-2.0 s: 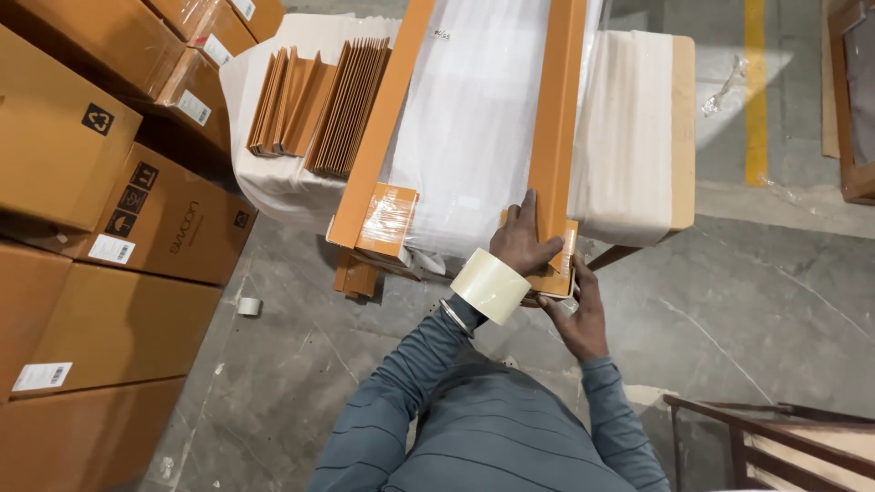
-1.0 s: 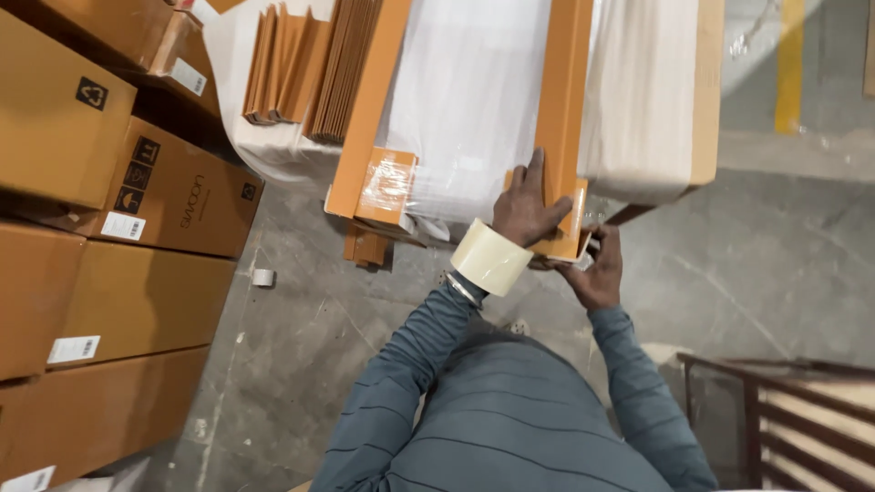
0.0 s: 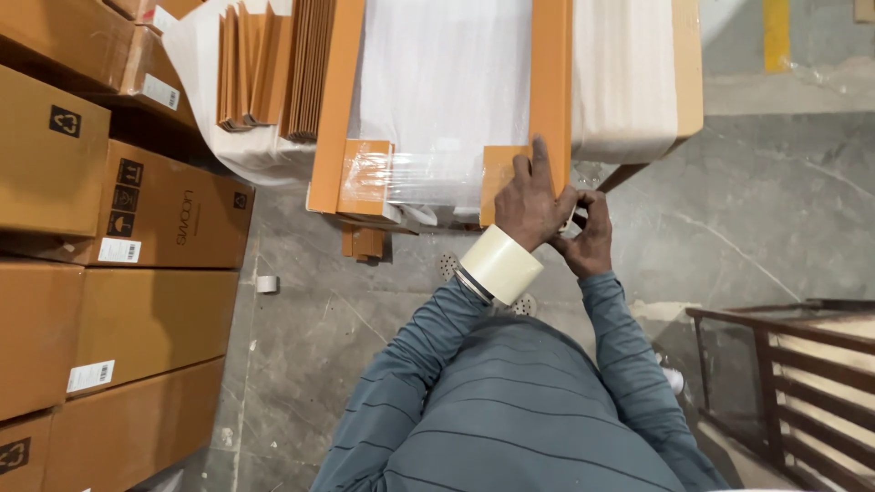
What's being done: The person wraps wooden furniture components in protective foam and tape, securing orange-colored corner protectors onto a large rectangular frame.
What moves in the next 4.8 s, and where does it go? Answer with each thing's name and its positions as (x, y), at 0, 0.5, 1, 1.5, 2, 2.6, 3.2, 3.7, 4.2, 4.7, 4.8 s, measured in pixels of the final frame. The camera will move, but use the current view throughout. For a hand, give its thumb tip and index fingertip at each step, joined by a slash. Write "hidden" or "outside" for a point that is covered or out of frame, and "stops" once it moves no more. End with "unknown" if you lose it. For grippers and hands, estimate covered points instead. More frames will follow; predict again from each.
roll of clear packing tape: (500, 265) (495, 260) (492, 254) (481, 236) (484, 239) (478, 232) (268, 176) (286, 159) (242, 137) (358, 25) (361, 28)
long orange edge protector: (551, 82) (557, 79) (561, 75) (562, 89) (562, 97) (567, 50) (609, 127) (609, 140) (612, 100) (577, 48) (574, 50)
short orange edge protector: hidden hidden hidden hidden hidden hidden (255, 65) (273, 64) (253, 20) outside outside
left hand: (571, 189)/(532, 133) (578, 190)/(537, 137) (578, 196)/(544, 136) (582, 175)/(548, 145) (583, 174)/(579, 163) (586, 169)/(584, 131) (266, 94)/(264, 94) (282, 109)/(283, 111) (241, 62)/(237, 54) outside outside
right hand: (537, 230)/(572, 197) (534, 232)/(573, 197) (536, 232)/(572, 197) (532, 233)/(575, 192) (531, 231)/(571, 198) (573, 220)/(594, 192) (597, 190)/(617, 186) (596, 209)/(617, 198) (595, 196)/(621, 187) (563, 177)/(585, 177) (560, 177)/(581, 177)

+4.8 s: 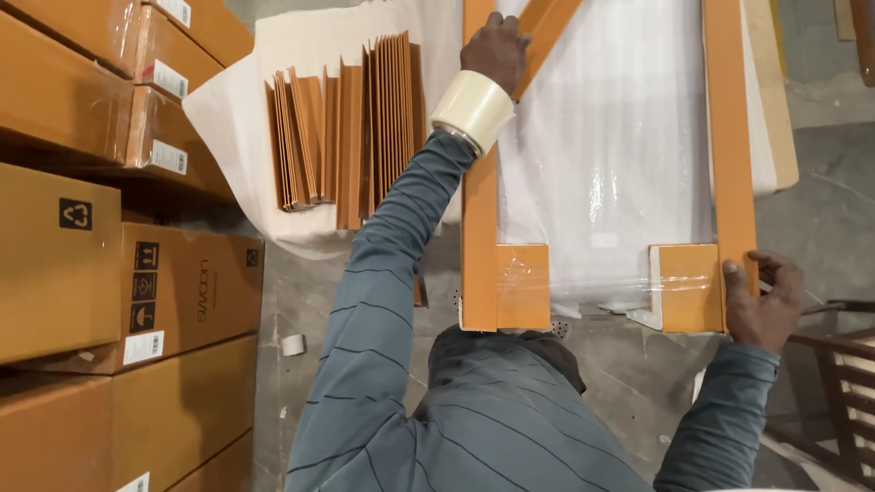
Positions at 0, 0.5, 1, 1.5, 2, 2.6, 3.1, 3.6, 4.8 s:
roll of clear packing tape: (473, 111) (468, 111) (565, 271) (608, 343) (437, 330) (424, 290) (540, 329) (625, 305) (549, 383)
long orange edge protector: (729, 137) (730, 140) (752, 148) (752, 148) (752, 148) (752, 148) (752, 148) (742, 233) (746, 124)
short orange edge protector: (547, 27) (536, 21) (843, 205) (757, 222) (749, 262) (620, 367) (665, 340) (724, 339) (670, 339)
short orange edge protector: (536, 52) (524, 37) (555, 65) (555, 65) hidden hidden hidden hidden hidden
left hand: (525, 36)/(514, 34) (535, 53)/(499, 21) (731, 267)/(724, 222) (730, 310)/(735, 261) (488, 245)/(450, 223) (480, 230)/(462, 230) (647, 257)/(632, 216) (750, 260)/(723, 214) (608, 287)/(592, 249)
right hand: (730, 269)/(753, 268) (730, 269)/(754, 268) (783, 268)/(811, 240) (713, 278)/(738, 261) (817, 318)/(836, 261) (657, 363)/(640, 322) (711, 351)/(745, 326) (703, 367)/(745, 335) (717, 348)/(782, 298)

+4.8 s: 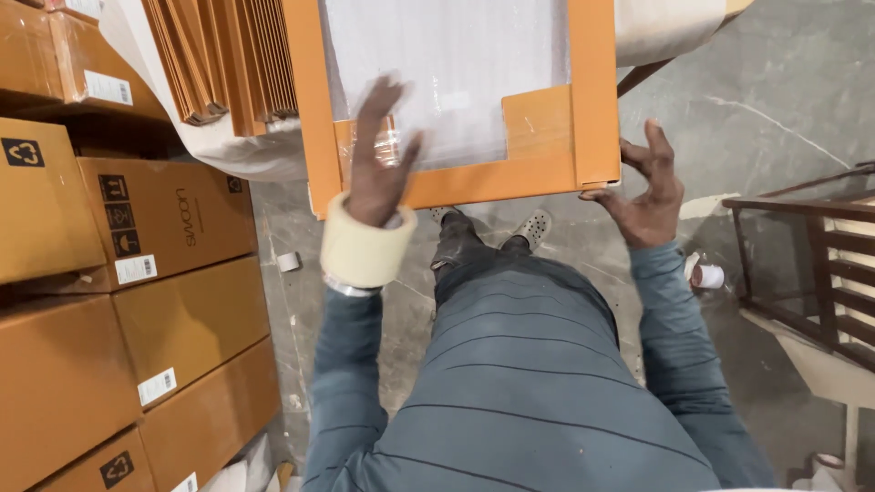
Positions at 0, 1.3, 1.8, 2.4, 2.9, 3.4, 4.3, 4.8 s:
roll of clear packing tape: (365, 243) (361, 255) (346, 242) (398, 106) (363, 179) (376, 222) (400, 195) (395, 199)
short orange edge protector: (472, 183) (458, 185) (460, 185) (467, 209) stops
left hand: (423, 137)/(400, 94) (299, 198)/(312, 170) (310, 127)/(305, 99) (441, 138)/(442, 107) (307, 184)/(305, 165) (299, 193)/(310, 192) (341, 192)/(351, 171) (324, 190)/(335, 159)
right hand: (577, 197)/(645, 129) (598, 158)/(597, 129) (505, 179)/(511, 119) (412, 164)/(418, 83) (404, 189)/(386, 141) (424, 247)/(388, 203) (384, 192)/(404, 182) (395, 201)/(400, 179)

